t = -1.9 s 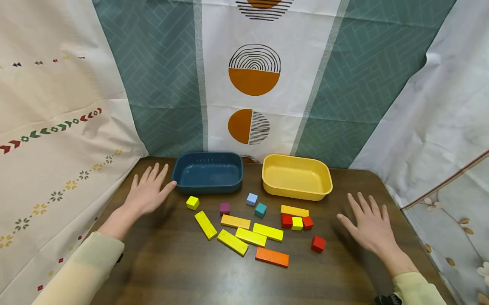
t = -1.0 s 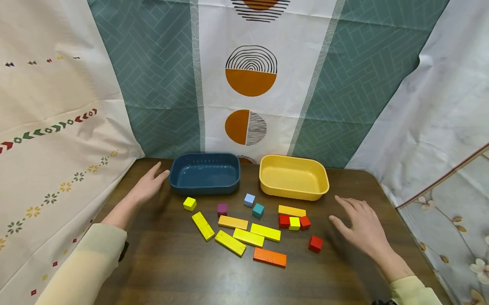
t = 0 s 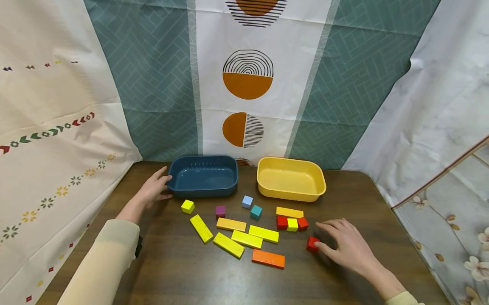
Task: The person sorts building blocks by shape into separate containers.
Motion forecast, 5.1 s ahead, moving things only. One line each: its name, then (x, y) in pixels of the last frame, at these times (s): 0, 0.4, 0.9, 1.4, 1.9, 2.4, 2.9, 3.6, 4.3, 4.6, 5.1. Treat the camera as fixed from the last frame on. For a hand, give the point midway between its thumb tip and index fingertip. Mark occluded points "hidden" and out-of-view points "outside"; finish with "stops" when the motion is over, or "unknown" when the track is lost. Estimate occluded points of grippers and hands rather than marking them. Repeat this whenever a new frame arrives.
red cube: (313, 244) (313, 244) (313, 244) (313, 244) (313, 244) (313, 243) (315, 220) (286, 186) (262, 174) (251, 174) (236, 174)
right hand: (313, 235) (312, 241) (312, 244) (312, 247) (313, 247) (313, 247) (315, 223) (288, 190) (262, 176) (252, 174) (237, 176)

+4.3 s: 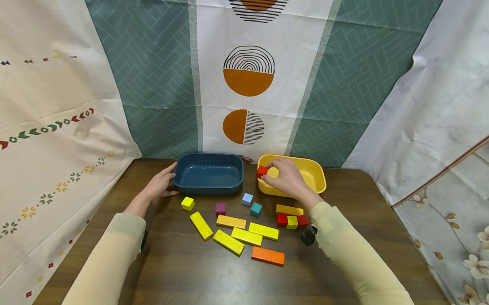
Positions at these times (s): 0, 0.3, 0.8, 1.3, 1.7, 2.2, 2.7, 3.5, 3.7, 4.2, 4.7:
red cube: (262, 172) (252, 171) (237, 171) (230, 182) stops
right hand: (262, 174) (252, 172) (237, 173) (233, 170) (251, 170) (280, 182) (303, 207) (303, 220) stops

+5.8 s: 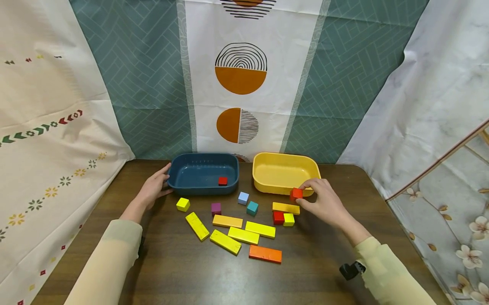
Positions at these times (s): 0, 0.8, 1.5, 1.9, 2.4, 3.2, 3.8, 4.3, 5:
orange-red cube: (296, 194) (259, 172) (237, 169) (221, 173) (206, 183) stops
right hand: (297, 196) (260, 174) (237, 171) (221, 174) (224, 166) (270, 178) (289, 209) (290, 220) (289, 221)

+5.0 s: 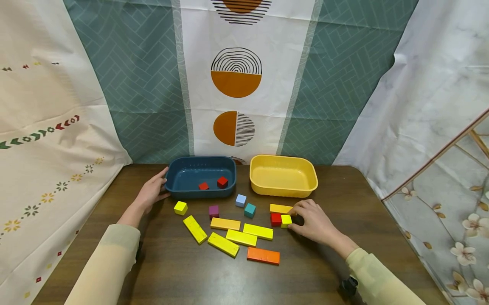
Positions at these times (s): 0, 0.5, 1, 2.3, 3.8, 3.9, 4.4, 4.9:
yellow cube: (287, 220) (287, 220) (287, 213) (261, 181) (217, 187) stops
right hand: (287, 222) (289, 222) (288, 214) (262, 184) (222, 171) (226, 168) (249, 164) (259, 173)

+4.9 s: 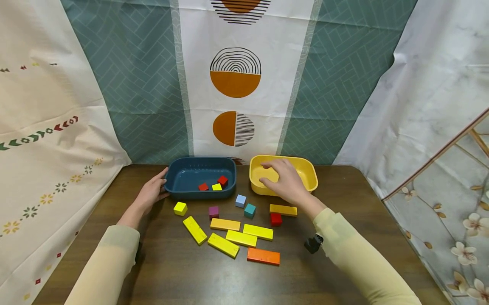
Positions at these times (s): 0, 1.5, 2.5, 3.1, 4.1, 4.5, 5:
red cube: (276, 219) (276, 219) (276, 219) (275, 219) (269, 205) (259, 192) (249, 180)
right hand: (258, 173) (277, 219) (277, 221) (277, 221) (270, 208) (260, 195) (250, 182)

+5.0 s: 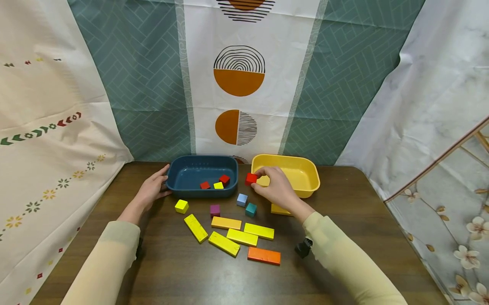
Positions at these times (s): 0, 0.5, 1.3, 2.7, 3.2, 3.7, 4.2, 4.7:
red cube: (251, 179) (240, 173) (226, 185) stops
right hand: (252, 181) (240, 176) (229, 172) (248, 173) (251, 181) (252, 193) (252, 204) (252, 211)

